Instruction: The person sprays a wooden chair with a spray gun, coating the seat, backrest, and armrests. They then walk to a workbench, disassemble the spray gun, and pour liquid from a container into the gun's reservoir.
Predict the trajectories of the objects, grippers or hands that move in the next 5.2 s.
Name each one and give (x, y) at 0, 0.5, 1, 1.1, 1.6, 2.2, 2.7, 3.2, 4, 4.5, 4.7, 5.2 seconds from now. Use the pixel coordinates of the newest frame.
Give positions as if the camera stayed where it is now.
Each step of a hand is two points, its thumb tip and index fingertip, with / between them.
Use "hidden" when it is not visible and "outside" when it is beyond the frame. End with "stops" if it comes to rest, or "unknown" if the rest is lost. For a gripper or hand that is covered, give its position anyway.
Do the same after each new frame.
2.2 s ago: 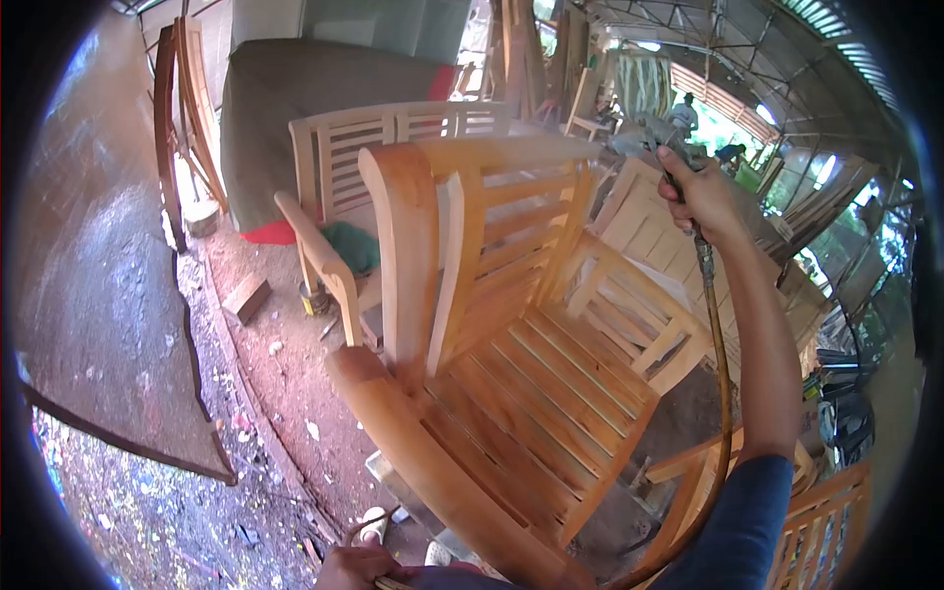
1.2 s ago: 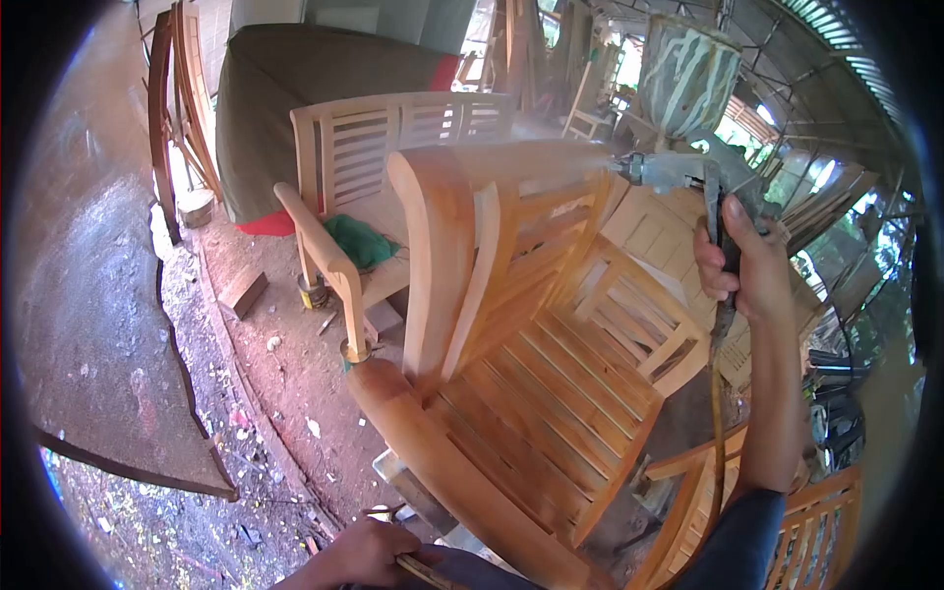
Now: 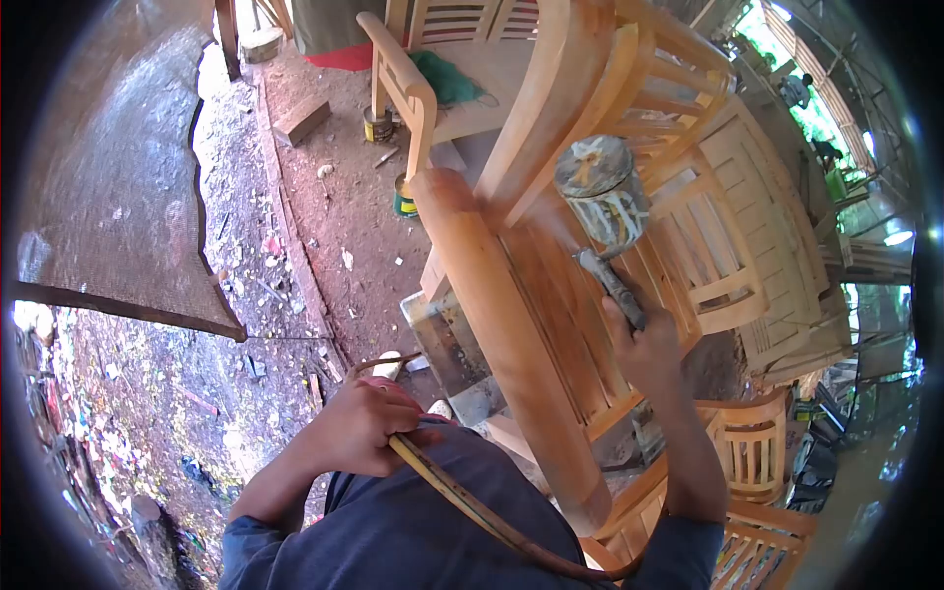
metal spray gun with cup: (602, 236) (750, 225) (771, 204) (752, 213) (720, 231) (799, 198) (709, 208) (712, 209) (776, 267) (785, 332) (771, 288) (753, 242)
yellow-brown air hose: (509, 537) (562, 515) (593, 446) (594, 443) (585, 421) (585, 416) (581, 429) (588, 429) (592, 454) (598, 481) (592, 479) (596, 463)
left hand: (436, 441)/(387, 437) (428, 399)/(388, 388) (434, 363)/(413, 365) (428, 353)/(414, 358) (432, 334)/(422, 341) (441, 342)/(423, 345) (449, 367)/(423, 360) (492, 397)/(462, 386) (460, 374)/(428, 364) (464, 394)/(444, 384) (445, 386)/(438, 380) (433, 372)/(408, 365)
right hand: (610, 304)/(618, 273) (733, 253)/(722, 261) (757, 200)/(749, 211) (738, 210)/(731, 219) (706, 226)/(698, 235) (790, 197)/(781, 197) (699, 217)/(699, 227) (700, 221)/(702, 225) (757, 267)/(755, 281) (765, 332)/(763, 345) (751, 293)/(750, 306) (736, 249)/(734, 265)

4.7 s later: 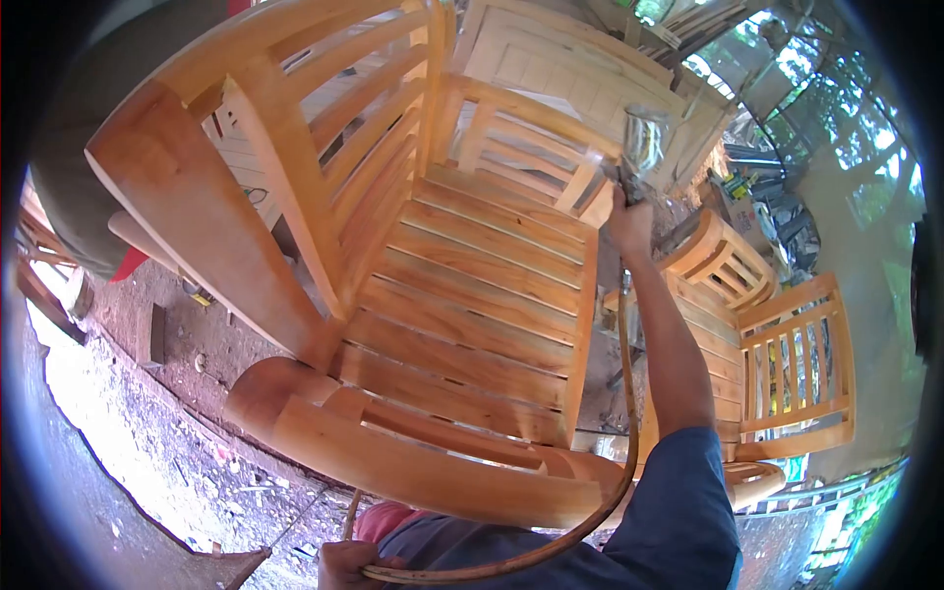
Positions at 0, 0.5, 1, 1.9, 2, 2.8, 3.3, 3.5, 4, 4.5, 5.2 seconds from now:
metal spray gun with cup: (633, 165) (579, 137) (654, 193) (621, 186) (639, 199) (522, 170) (640, 233) (639, 248) (503, 193) (515, 221) (627, 306)
yellow-brown air hose: (578, 534) (566, 534) (555, 562) (553, 558) (554, 562) (532, 563) outside outside outside outside outside
left hand: (398, 572)/(391, 569) (381, 570)/(362, 579) (367, 574)/(351, 571) (384, 574)/(353, 581) (383, 570)/(352, 578) (345, 570)/(311, 578) (334, 563)/(294, 560) (317, 561)/(279, 558) (295, 568)/(261, 568) (294, 566)/(260, 564) (313, 567)/(275, 559)
right hand: (615, 190)/(623, 198) (564, 160)/(575, 174) (634, 208)/(639, 223) (606, 207)/(615, 218) (623, 220)/(634, 227) (513, 190)/(521, 210) (628, 256)/(635, 262) (621, 271)/(626, 276) (494, 222)/(508, 242) (509, 251)/(524, 270) (617, 337)/(627, 356)

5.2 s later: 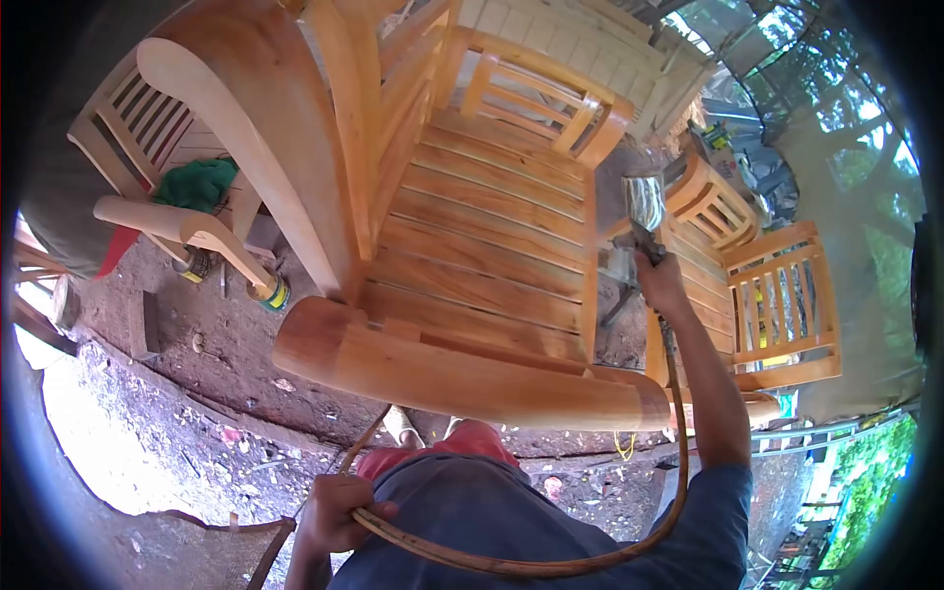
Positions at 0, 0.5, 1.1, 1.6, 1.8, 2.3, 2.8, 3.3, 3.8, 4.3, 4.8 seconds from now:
metal spray gun with cup: (643, 226) (549, 180) (608, 241) (694, 315) (666, 307) (548, 279) (694, 354) (763, 479) (510, 578) outside (503, 559)
yellow-brown air hose: (590, 563) (574, 570) outside outside outside outside outside outside outside outside outside
left hand: (397, 511)/(353, 515) (374, 527)/(337, 538) (402, 530)/(366, 533) (477, 546)/(438, 555) (464, 555)/(430, 565) (377, 571)/(351, 583) (365, 564)/(332, 564) (387, 574)/(351, 566) (345, 549)/(320, 546) (333, 562)/(310, 562) (285, 508)/(275, 515)
right hand: (637, 253)/(646, 270) (549, 209)/(563, 235) (606, 275)/(618, 282) (688, 343)/(690, 352) (660, 340)/(660, 346) (545, 326)/(549, 329) (682, 381)/(683, 397) (745, 525)/(736, 554) outside/(516, 586) outside (453, 566)/(465, 556)

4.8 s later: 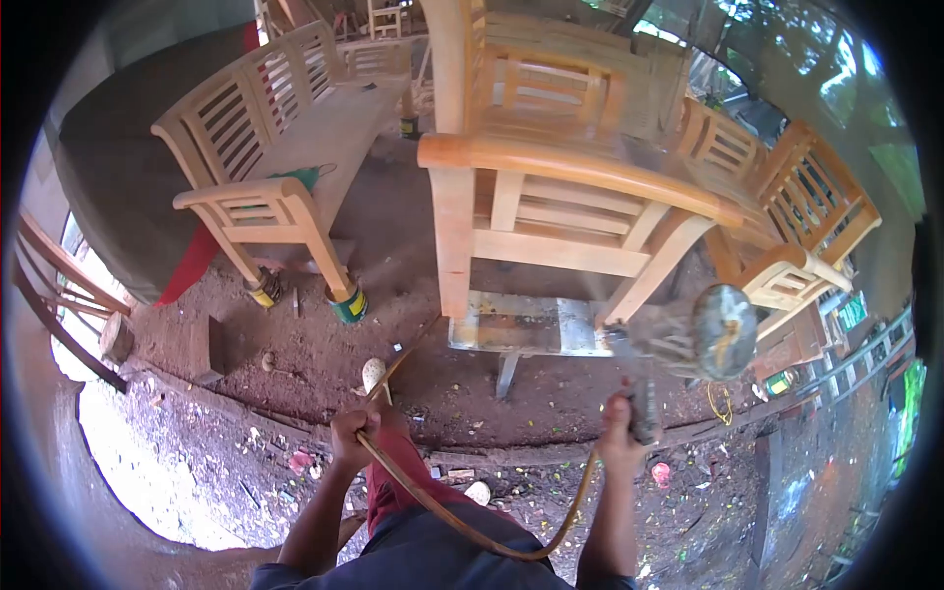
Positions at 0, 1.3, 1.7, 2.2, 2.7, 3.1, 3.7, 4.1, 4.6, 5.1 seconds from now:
metal spray gun with cup: (671, 354) (612, 318) (699, 332) (661, 301) (696, 300) (672, 285) (656, 297) (700, 355) (590, 332) (582, 311)
yellow-brown air hose: (501, 549) (485, 543) (508, 550) (510, 558) (513, 571) (518, 577) (512, 579) (507, 568) (464, 550) (450, 555)
left hand: (378, 414)/(361, 433) (384, 426)/(365, 442) (389, 417)/(370, 433) (396, 420)/(375, 436) (396, 420)/(375, 435) (401, 418)/(380, 434) (390, 425)/(373, 437) (396, 415)/(375, 429) (379, 425)/(360, 439) (365, 421)/(348, 437)
right hand: (616, 400)/(626, 384) (575, 372)/(588, 357) (657, 370)/(665, 362) (627, 346)/(632, 337) (668, 340)/(673, 338) (650, 327)/(648, 327) (629, 334)/(631, 334) (667, 381)/(666, 381) (569, 364)/(563, 362) (567, 331)/(557, 336)

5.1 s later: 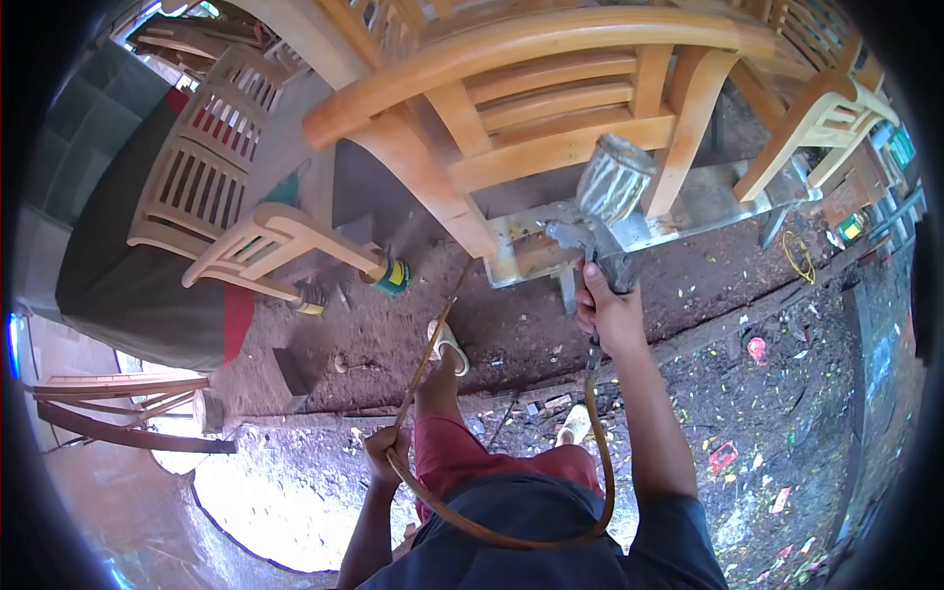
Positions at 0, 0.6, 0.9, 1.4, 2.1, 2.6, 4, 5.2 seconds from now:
metal spray gun with cup: (602, 229) (580, 261) (564, 271) (590, 341) (409, 346) (432, 307) (220, 43) hidden
yellow-brown air hose: (524, 543) (513, 519) (527, 502) (604, 506) (596, 527) (478, 493) (609, 563) (627, 455)
left hand: (404, 428)/(394, 450) (406, 423)/(393, 441) (421, 417)/(403, 434) (478, 433)/(465, 443) (448, 435)/(441, 447) (381, 417)/(373, 427) (418, 441)/(407, 457) (397, 418)/(395, 439)
right hand: (589, 264)/(580, 272) (569, 280)/(574, 298) (562, 310)/(567, 309) (614, 398)/(604, 369) (495, 391)/(459, 350) (464, 345)/(458, 325) (264, 154)/(335, 94) unknown

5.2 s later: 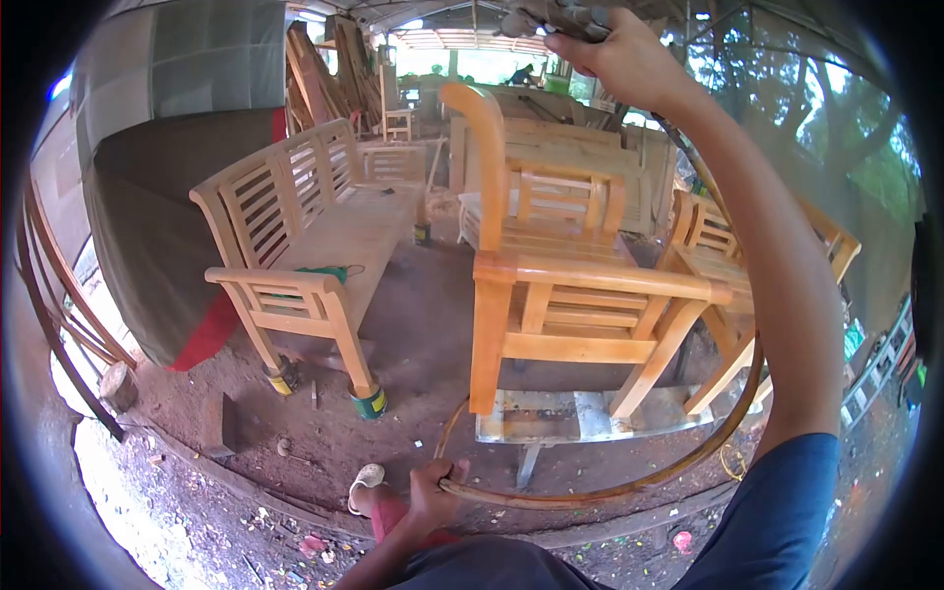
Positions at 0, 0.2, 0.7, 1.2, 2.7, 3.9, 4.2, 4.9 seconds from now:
metal spray gun with cup: (561, 18) (581, 101) (641, 170) (665, 137) (683, 411) (697, 438) (719, 431) (675, 459)
yellow-brown air hose: (627, 491) (626, 515) (615, 568) (566, 569) (471, 560) (439, 559) (470, 573) (515, 582)
left hand: (468, 463)/(448, 484) (477, 473)/(453, 490) (434, 460)/(432, 473) (377, 443)/(375, 469) (406, 448)/(388, 463) (414, 448)/(395, 457) (436, 468)/(417, 479) (456, 501)/(444, 512)
right hand: (545, 41)/(567, 33) (598, 137)/(616, 133) (635, 197)/(638, 213) (652, 142)/(650, 158) (657, 416)/(651, 416) (680, 442)/(674, 436) (706, 438)/(697, 430) (660, 457)/(652, 464)

